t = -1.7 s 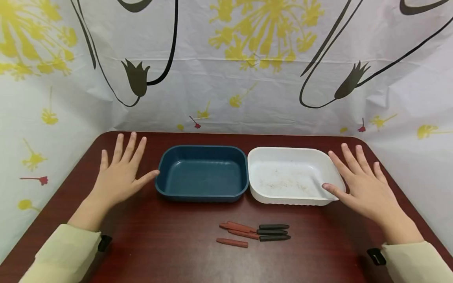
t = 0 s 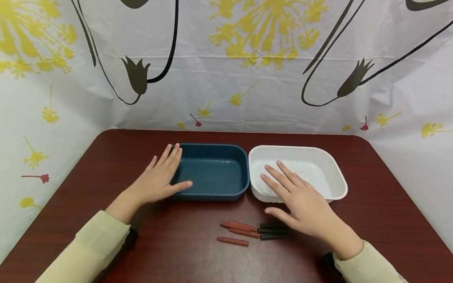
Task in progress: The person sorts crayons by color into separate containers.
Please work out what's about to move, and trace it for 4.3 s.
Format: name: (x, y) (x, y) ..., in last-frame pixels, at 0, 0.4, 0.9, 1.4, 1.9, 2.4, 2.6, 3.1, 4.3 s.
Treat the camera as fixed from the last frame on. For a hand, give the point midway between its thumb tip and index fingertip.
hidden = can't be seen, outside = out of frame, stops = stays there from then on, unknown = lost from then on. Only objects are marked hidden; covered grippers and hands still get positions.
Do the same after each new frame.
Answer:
red crayon: (234, 226) (234, 226) (234, 226) (234, 226) (233, 227) (232, 228) (234, 227) (225, 214) (219, 176)
right hand: (266, 192) (256, 205) (246, 221) (243, 229) (243, 229) (244, 230) (242, 228) (234, 216) (227, 180)

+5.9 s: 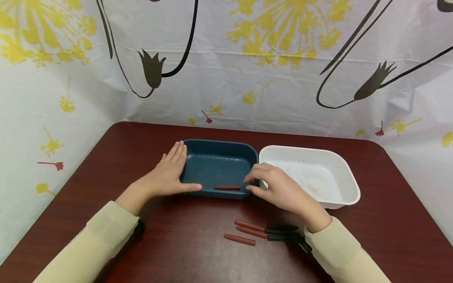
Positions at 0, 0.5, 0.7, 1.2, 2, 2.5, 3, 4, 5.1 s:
red crayon: (249, 226) (249, 226) (249, 226) (249, 226) (248, 226) (247, 225) (244, 223) (233, 203) (228, 177)
right hand: (248, 188) (252, 209) (251, 216) (251, 223) (253, 229) (252, 227) (246, 225) (234, 204) (229, 180)

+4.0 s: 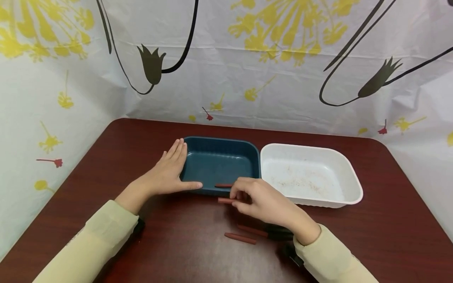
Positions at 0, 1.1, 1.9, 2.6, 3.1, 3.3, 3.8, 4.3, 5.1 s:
red crayon: (234, 202) (229, 176) (225, 179) stops
right hand: (235, 203) (230, 178) (230, 177) (245, 177) (253, 191) (253, 199) (252, 220) (252, 229) (250, 228)

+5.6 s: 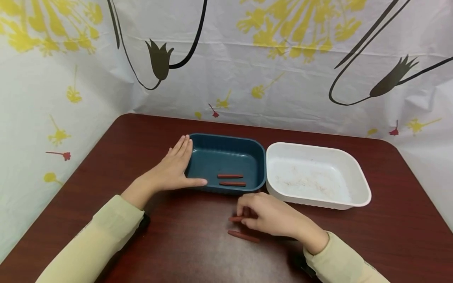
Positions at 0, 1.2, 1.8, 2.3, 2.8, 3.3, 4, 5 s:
red crayon: (244, 220) (235, 184) (232, 177) (228, 179) stops
right hand: (244, 220) (237, 186) (233, 178) (235, 176) (248, 178) (252, 192) (246, 222) (247, 240)

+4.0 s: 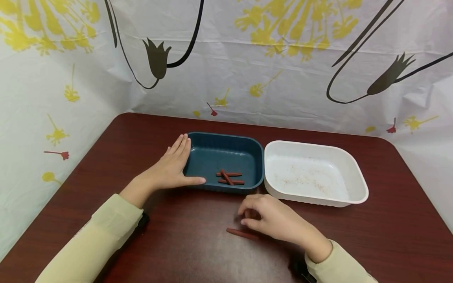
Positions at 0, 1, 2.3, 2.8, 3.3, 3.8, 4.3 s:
red crayon: (242, 233) (240, 235) (241, 224) (240, 214) (234, 192) (232, 174) (230, 167)
right hand: (244, 220) (245, 238) (244, 225) (242, 215) (237, 194) (236, 177) (233, 168)

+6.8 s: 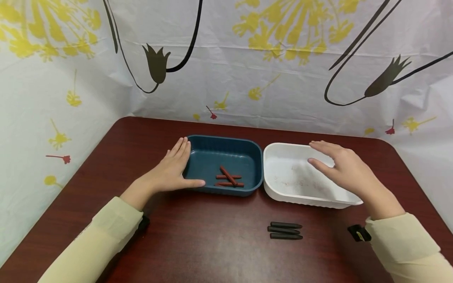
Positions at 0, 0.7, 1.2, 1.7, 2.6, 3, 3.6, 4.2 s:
right hand: (313, 154) (344, 162) (349, 174) (350, 181) (349, 182) unknown

